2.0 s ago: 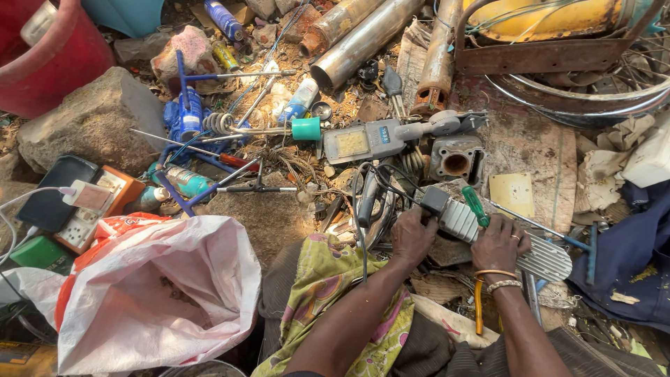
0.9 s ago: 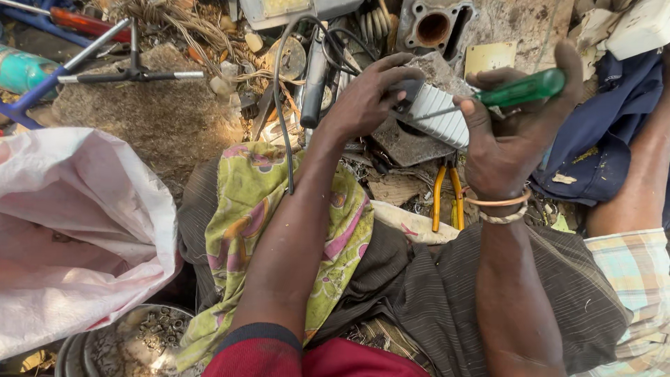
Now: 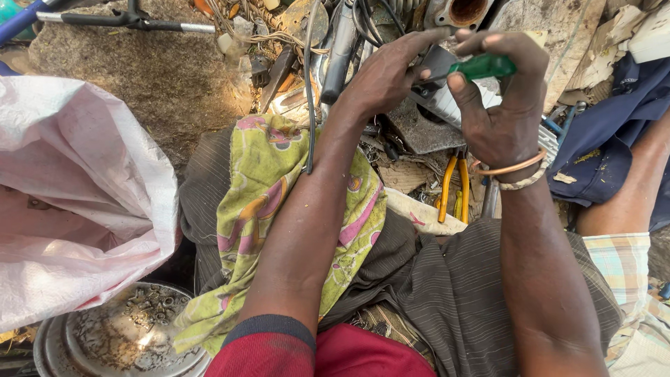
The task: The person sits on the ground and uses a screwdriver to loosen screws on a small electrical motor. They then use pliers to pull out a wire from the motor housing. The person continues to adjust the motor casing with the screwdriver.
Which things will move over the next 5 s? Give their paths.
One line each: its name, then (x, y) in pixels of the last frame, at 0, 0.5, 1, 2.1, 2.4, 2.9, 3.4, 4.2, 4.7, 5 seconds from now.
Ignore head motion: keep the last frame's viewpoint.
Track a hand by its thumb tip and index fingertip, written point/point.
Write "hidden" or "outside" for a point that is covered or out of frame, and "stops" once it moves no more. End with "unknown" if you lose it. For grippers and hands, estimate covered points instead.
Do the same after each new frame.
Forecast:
green-handled screwdriver: (469, 70) (451, 85) (464, 82) (446, 78) (466, 80) (463, 83) (465, 88) (458, 95) (460, 92) (480, 91)
left hand: (429, 73)/(445, 37) (429, 80)/(441, 45) (433, 80)/(443, 46) (439, 78)/(444, 49) (440, 74)/(444, 46) (442, 90)/(467, 66) (445, 103)/(453, 89) (434, 109)/(443, 93) (434, 106)/(444, 92) (439, 102)/(445, 94)
right hand: (452, 77)/(493, 54) (491, 64)/(465, 91) (533, 41)/(497, 73) (520, 64)/(482, 79) (538, 57)/(498, 73) (534, 60)/(499, 83) (542, 70)/(503, 88) (528, 73)/(492, 85) (520, 57)/(490, 94) (526, 30)/(485, 63)

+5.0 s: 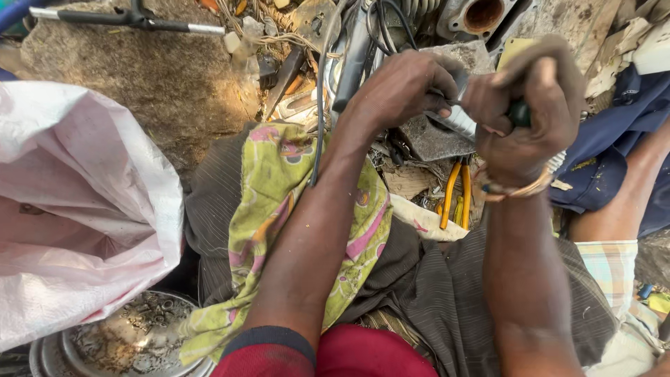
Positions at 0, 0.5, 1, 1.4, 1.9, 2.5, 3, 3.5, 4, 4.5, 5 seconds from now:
green-handled screwdriver: (498, 110) (482, 99) (475, 98) (477, 100) (477, 85) (482, 88) (488, 80) (479, 85) (521, 85) (461, 74) (460, 69)
left hand: (448, 110)/(454, 102) (444, 107)/(454, 90) (444, 109)/(459, 85) (443, 102)/(458, 85) (429, 95)/(422, 76) (416, 96)/(406, 92) (415, 96)/(403, 93) (413, 95)/(401, 91) (411, 93)/(399, 92) (401, 88)/(389, 93) (361, 219)/(351, 212)
right hand: (551, 53)/(505, 81) (498, 114)/(500, 95) (494, 105)/(468, 87) (474, 119)/(467, 75) (441, 88)/(465, 67) (445, 92)/(474, 73) (447, 85)/(481, 52) (444, 90)/(476, 62) (491, 73)/(505, 59) (442, 80)/(455, 73) (441, 76)/(452, 72)

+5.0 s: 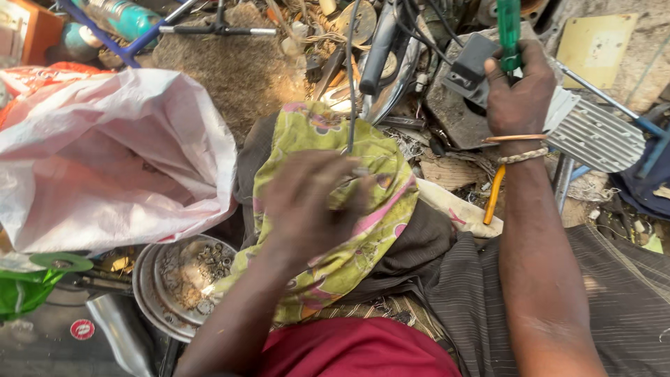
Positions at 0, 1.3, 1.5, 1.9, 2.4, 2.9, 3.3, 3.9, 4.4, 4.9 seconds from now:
green-handled screwdriver: (510, 54) (539, 69) (535, 73) (519, 61) (536, 70) (509, 70) (529, 64) (533, 70) (565, 82) (556, 143)
left hand: (365, 177)/(352, 166) (480, 91)/(496, 80) (481, 89)/(496, 79) (486, 92)/(508, 76) (503, 90)/(515, 74) (500, 96)/(506, 84) (505, 93)/(512, 77) (506, 94)/(515, 79) (478, 85)/(494, 78) (459, 101)/(467, 91)
right hand: (488, 64)/(500, 59) (521, 70)/(557, 41) (516, 75)/(546, 48) (512, 64)/(549, 28) (551, 77)/(611, 63) (527, 86)/(584, 55) (531, 86)/(581, 41) (545, 95)/(600, 73) (577, 89)/(607, 76) (569, 153)/(583, 151)

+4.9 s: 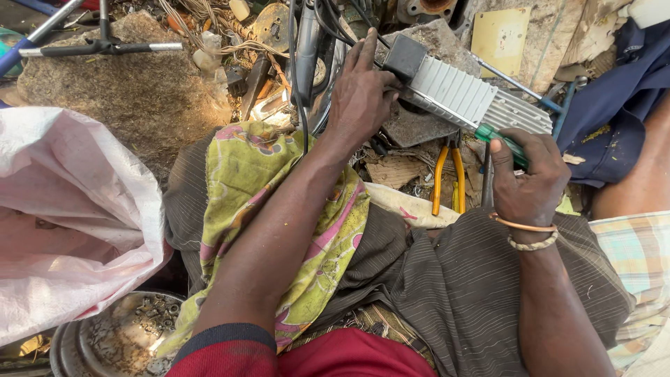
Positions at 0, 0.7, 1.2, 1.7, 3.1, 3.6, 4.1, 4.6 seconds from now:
green-handled screwdriver: (482, 132) (442, 151) (444, 151) (436, 154) (475, 146) (476, 122) (494, 113) (519, 103)
left hand: (390, 99)/(396, 88) (396, 93)/(393, 86) (395, 92)/(392, 85) (393, 90)/(389, 87) (397, 89)/(387, 85) (399, 90)/(388, 84) outside (391, 88)/(415, 2)
right hand: (494, 140)/(505, 137) (441, 160)/(450, 170) (443, 166)/(452, 141) (441, 156)/(431, 154) (474, 154)/(479, 152) (470, 128)/(481, 121) (485, 115)/(499, 108) (512, 119)/(529, 102)

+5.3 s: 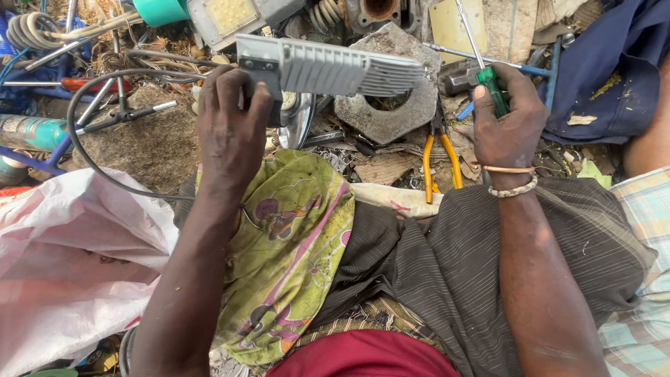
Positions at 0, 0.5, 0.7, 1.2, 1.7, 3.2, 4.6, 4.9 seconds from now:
green-handled screwdriver: (484, 71) (447, 85) (440, 95) (435, 99) (380, 150) (342, 179) (349, 163) (335, 158)
grey ribbed motor casing with black cap and cable: (335, 71) (326, 75) (327, 78) (330, 80) (327, 81) (322, 91) (330, 95) (331, 93)
left hand: (264, 100)/(265, 89) (275, 96)/(259, 77) (292, 118)/(259, 67) (292, 112)/(256, 58) (312, 109)/(233, 42) (331, 135)/(245, 63) (307, 148)/(261, 105) (305, 140)/(248, 87)
right hand: (481, 88)/(495, 67) (448, 107)/(460, 81) (443, 109)/(453, 87) (423, 119)/(433, 103) (382, 167)/(389, 142) (345, 194)/(351, 176) (367, 179)/(350, 156) (348, 171)/(372, 152)

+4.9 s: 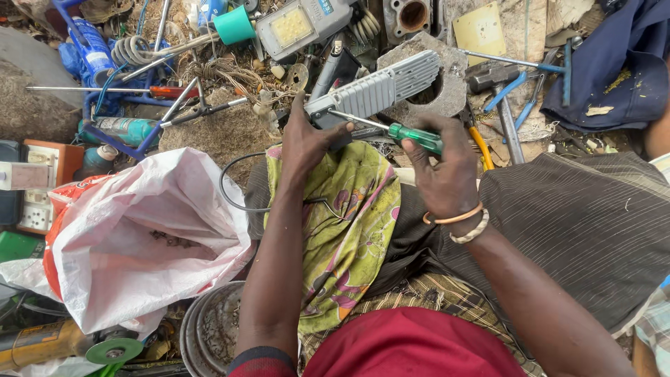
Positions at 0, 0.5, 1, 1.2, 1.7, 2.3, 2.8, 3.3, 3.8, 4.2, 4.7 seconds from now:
green-handled screwdriver: (392, 130) (403, 62) (381, 63) (376, 70) (362, 59) (386, 90) (378, 83) (391, 71) (355, 58) (360, 64) (369, 70)
grey ribbed motor casing with black cap and cable: (375, 91) (381, 62) (376, 65) (373, 66) (372, 70) (369, 70) (369, 70) (371, 71) (366, 69) (368, 70) (371, 69)
left hand: (353, 131)/(302, 90) (361, 86)/(299, 33) (350, 79)/(305, 53) (351, 80)/(311, 61) (355, 85)/(308, 58) (363, 80)/(323, 66) (361, 80)/(324, 67) (357, 80)/(325, 66) (353, 81)/(331, 66) stops
right hand: (405, 139)/(423, 124) (425, 79)/(436, 40) (391, 80)/(414, 36) (390, 86)/(402, 59) (372, 67)/(370, 55) (400, 108)/(406, 86) (384, 104)/(392, 82) (400, 80)/(404, 68) (357, 88)/(364, 43) (365, 87)/(374, 55) (378, 90)/(394, 68)

